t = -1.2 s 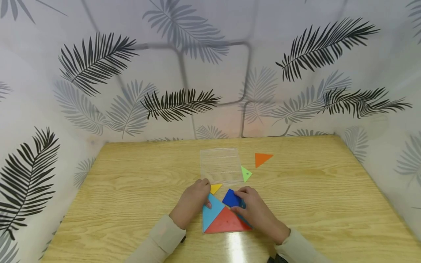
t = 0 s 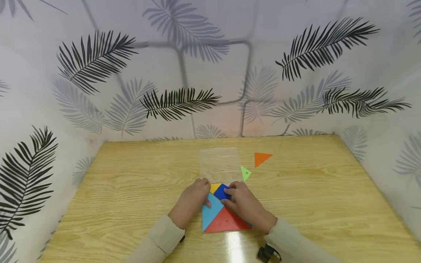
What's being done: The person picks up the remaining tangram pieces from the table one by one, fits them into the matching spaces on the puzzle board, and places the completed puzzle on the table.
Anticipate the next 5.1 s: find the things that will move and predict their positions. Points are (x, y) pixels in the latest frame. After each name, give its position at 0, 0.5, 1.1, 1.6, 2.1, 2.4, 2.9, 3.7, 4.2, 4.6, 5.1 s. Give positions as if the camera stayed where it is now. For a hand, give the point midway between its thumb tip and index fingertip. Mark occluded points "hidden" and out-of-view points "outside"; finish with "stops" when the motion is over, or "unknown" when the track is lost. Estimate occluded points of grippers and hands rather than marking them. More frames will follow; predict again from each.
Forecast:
right hand: (223, 191) (223, 190) (221, 191) (221, 190) (221, 191) (220, 191) (220, 192) (228, 183) (241, 169) (241, 168) (244, 172)

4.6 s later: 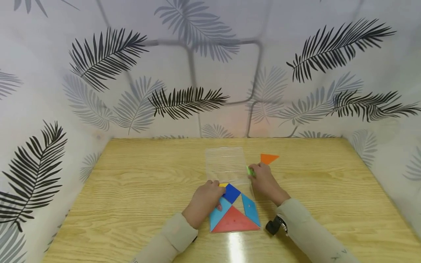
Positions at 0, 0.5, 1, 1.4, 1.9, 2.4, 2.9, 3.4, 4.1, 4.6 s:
small light green triangle tangram piece: (251, 172) (253, 176) (255, 184) (258, 187) (257, 191) (253, 199) (248, 205) (248, 205) (243, 207) (240, 205)
right hand: (247, 169) (250, 173) (252, 180) (255, 184) (253, 188) (249, 196) (249, 201) (250, 203) (242, 207) (240, 204)

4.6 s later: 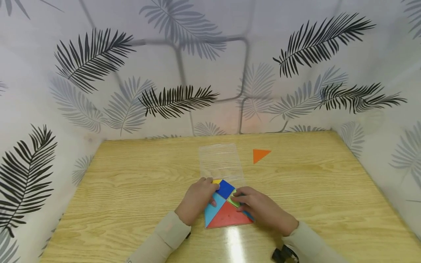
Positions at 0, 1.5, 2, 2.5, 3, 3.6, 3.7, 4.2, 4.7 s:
orange triangle tangram piece: (259, 154) (259, 154) (259, 154) (259, 154) (258, 154) (257, 158) (256, 159) (256, 163) (254, 166)
right hand: (234, 199) (231, 199) (231, 198) (239, 179) (253, 154) (253, 154) (253, 155) (253, 156) (251, 159)

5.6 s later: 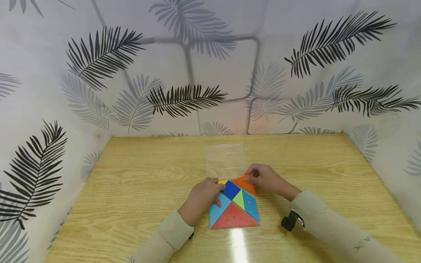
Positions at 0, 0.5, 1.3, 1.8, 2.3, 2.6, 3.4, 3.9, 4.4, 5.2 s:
dark blue square tangram piece: (231, 190) (231, 190) (231, 190) (231, 190) (231, 190) (231, 190) (231, 189) (234, 186) (236, 175) (237, 169)
small light green triangle tangram piece: (239, 199) (239, 199) (239, 199) (239, 199) (239, 199) (239, 199) (239, 197) (240, 197) (241, 181) (243, 178)
orange triangle tangram piece: (246, 183) (245, 184) (243, 184) (240, 183) (244, 182) (244, 182) (245, 183) (248, 183) (249, 171) (250, 166)
clear hinged tangram puzzle tray with colored pieces: (232, 199) (232, 199) (232, 199) (232, 199) (232, 199) (232, 199) (231, 199) (235, 196) (236, 183) (237, 177)
left hand: (225, 191) (225, 191) (225, 191) (225, 191) (224, 191) (225, 193) (229, 201) (232, 197) (231, 181) (233, 177)
right hand: (244, 174) (243, 177) (243, 180) (240, 183) (237, 190) (235, 191) (235, 197) (234, 200) (236, 185) (238, 181)

